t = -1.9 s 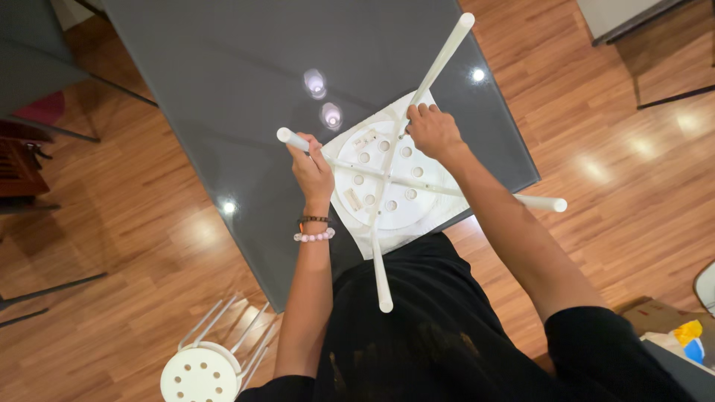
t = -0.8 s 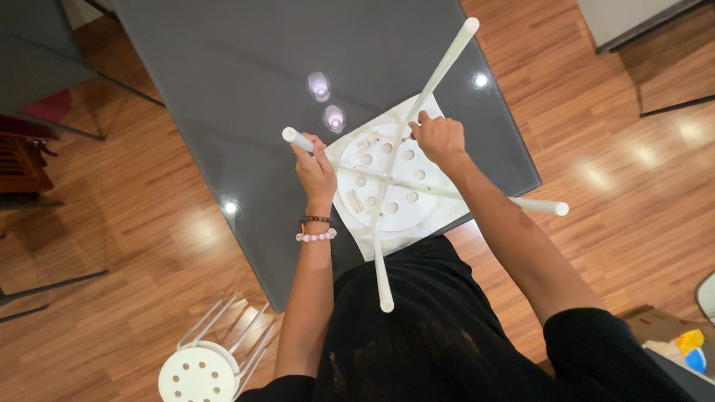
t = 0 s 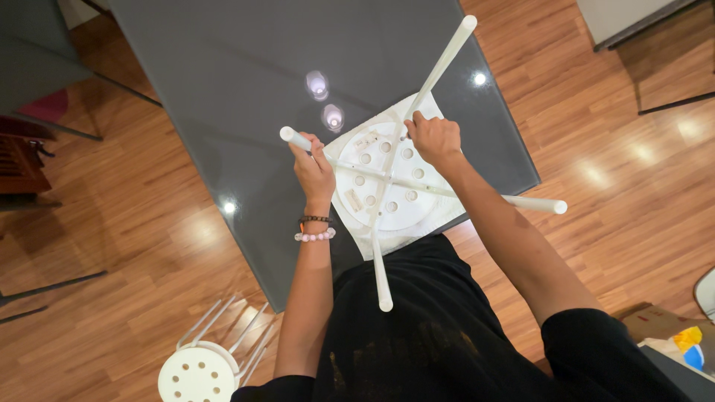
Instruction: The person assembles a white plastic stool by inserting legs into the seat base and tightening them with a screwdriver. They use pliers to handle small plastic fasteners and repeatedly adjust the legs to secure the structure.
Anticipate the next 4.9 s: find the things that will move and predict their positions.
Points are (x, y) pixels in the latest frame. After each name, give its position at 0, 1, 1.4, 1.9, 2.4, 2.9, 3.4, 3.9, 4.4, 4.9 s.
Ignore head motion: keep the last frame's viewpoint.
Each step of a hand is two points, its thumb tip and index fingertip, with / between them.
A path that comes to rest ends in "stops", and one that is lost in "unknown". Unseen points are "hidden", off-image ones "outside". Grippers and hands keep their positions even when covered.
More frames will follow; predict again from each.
right hand: (407, 123)/(421, 128) (411, 127)/(413, 113) (407, 121)/(418, 121) (409, 122)/(419, 115) (411, 121)/(422, 113) (412, 124)/(420, 118) (412, 124)/(423, 125) (414, 127)/(420, 120) (418, 129)/(421, 116) (418, 129)/(417, 121)

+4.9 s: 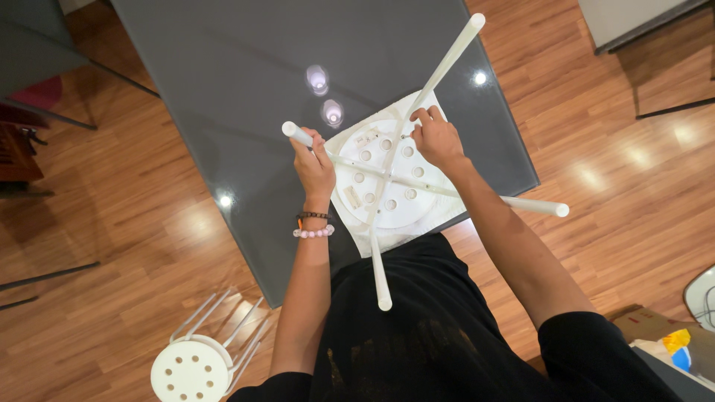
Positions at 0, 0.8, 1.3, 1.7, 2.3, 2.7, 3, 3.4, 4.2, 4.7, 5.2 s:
orange and black screwdriver: (414, 134) (420, 131) (420, 133) (419, 134) (427, 138) (426, 159) (433, 153) (421, 125) (421, 124) (429, 138) (417, 172)
small white plastic spacer: hidden hidden hidden hidden hidden hidden (410, 116) (413, 117) (416, 115) (416, 120) (390, 146)
left hand: (316, 138)/(312, 132) (315, 138)/(311, 132) (315, 137)/(310, 131) (315, 137)/(311, 130) (327, 184)/(329, 181) (356, 178)/(356, 176) (358, 180)/(357, 178) (364, 184)/(362, 182) (358, 188)/(357, 185) (362, 184)/(361, 182) (379, 168)/(375, 156)
right hand: (415, 127)/(415, 119) (414, 128)/(419, 120) (410, 128)/(416, 120) (412, 136)/(416, 125) (429, 127)/(439, 120) (425, 129)/(429, 122) (410, 127)/(421, 115) (408, 124)/(415, 114) (411, 117)/(418, 110) (413, 123)/(418, 117) (392, 151)/(390, 142)

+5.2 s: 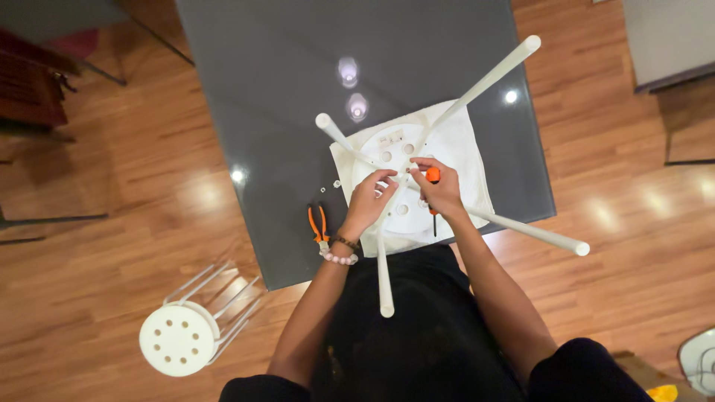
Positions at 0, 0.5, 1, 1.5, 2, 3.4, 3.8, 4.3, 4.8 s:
orange and black screwdriver: (433, 197) (418, 207) (411, 210) (402, 218) (429, 209) (417, 250) (364, 258) (334, 218) (333, 214)
small white plastic spacer: (411, 168) (389, 188) (383, 197) (374, 206) (378, 209) (304, 207) (299, 211) (313, 209) (316, 206)
small dark screw: hidden (372, 197) (367, 204) (362, 205) (362, 217) hidden hidden (300, 210) (298, 210)
left hand: (397, 187)/(395, 174) (388, 194)/(387, 185) (382, 199)/(381, 191) (376, 205)/(375, 198) (381, 212)/(376, 205) (306, 212)/(311, 209) (301, 212)/(306, 208) (317, 210)/(320, 207) (313, 209)/(314, 204)
right hand: (412, 172)/(412, 163) (392, 194)/(394, 182) (385, 202)/(393, 195) (378, 212)/(383, 202) (410, 210)/(410, 199) (404, 247)/(411, 248) (342, 235)/(347, 231) (312, 216)/(319, 203) (316, 213)/(321, 203)

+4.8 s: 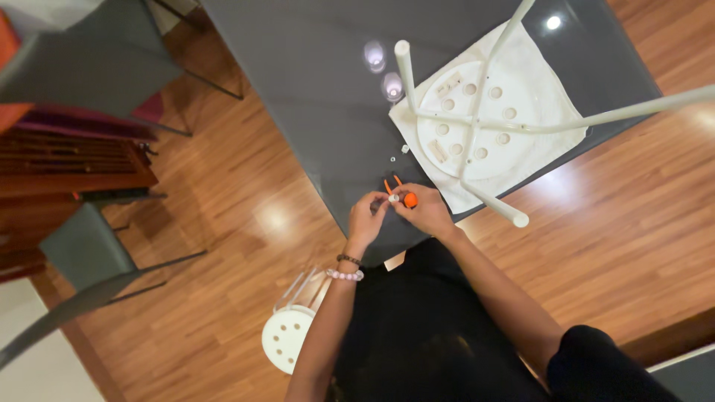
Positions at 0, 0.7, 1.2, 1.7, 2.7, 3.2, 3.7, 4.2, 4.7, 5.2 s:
orange and black screwdriver: (410, 201) (386, 211) (388, 216) (394, 212) (395, 199) (405, 224) (401, 227) (450, 297) (522, 378) (559, 368)
small white plastic spacer: (393, 198) (376, 198) (370, 179) (374, 180) (384, 167) stops
small dark screw: (374, 209) (356, 194) (359, 185) (362, 178) (370, 206) (359, 214) (359, 211) (406, 261) (492, 336) (552, 313)
left hand: (388, 204)/(387, 200) (369, 198)/(369, 196) (366, 178)/(364, 177) (370, 180)/(367, 177) (379, 212)/(383, 204) (370, 223)/(374, 216) (360, 211)/(368, 208) (406, 259)/(421, 263) (495, 343)/(501, 338) (559, 326)/(560, 325)
right hand: (393, 204)/(395, 194) (376, 213)/(387, 202) (379, 217)/(386, 210) (384, 212)/(393, 206) (385, 187)/(393, 187) (427, 216)/(425, 214) (423, 225)/(418, 216) (482, 311)/(466, 296) outside/(532, 381) (578, 391)/(564, 370)

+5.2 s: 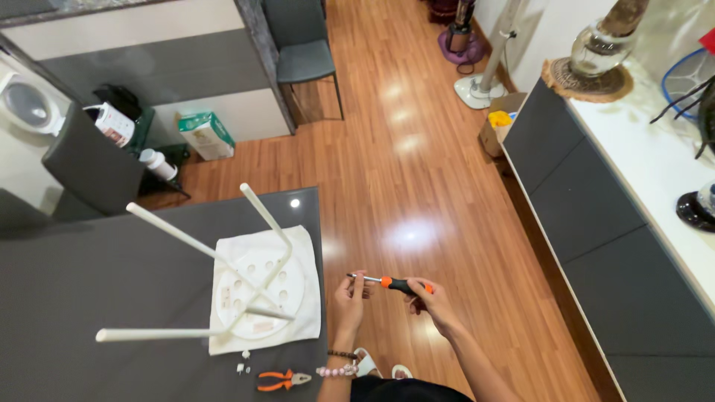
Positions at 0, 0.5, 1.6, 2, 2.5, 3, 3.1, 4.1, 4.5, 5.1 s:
orange and black screwdriver: (397, 285) (373, 255) (352, 204) (300, 217) (265, 242) (266, 246) (263, 245) (258, 261) stops
small dark screw: (351, 275) (335, 241) (320, 229) (290, 249) (252, 273) (269, 269) (269, 266) hidden hidden hidden
left hand: (359, 274)/(366, 271) (348, 244)/(356, 246) (326, 226)/(335, 217) (266, 232)/(256, 231) (203, 284)/(205, 277) (230, 277)/(256, 258) (238, 274)/(262, 261) (238, 274)/(260, 269) stops
right hand: (412, 279)/(404, 280) (381, 259)/(381, 258) (354, 191)/(364, 203) (300, 204)/(303, 215) (264, 234)/(270, 233) (269, 244)/(262, 240) (267, 243)/(260, 240) (265, 267)/(258, 260) stops

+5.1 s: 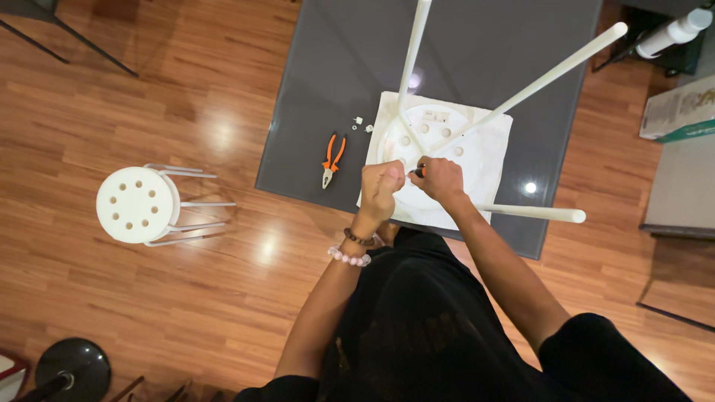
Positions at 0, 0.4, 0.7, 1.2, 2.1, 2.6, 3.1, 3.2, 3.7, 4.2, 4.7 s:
right hand: (410, 177)/(420, 170) (402, 169)/(408, 164) (402, 166)/(414, 166) (410, 169)/(416, 166) (407, 164)/(417, 165) (408, 160)/(420, 158) (413, 170)/(418, 163) (413, 169)/(421, 161) (418, 154)/(427, 154) (415, 171)/(419, 156) (404, 169)/(413, 162)

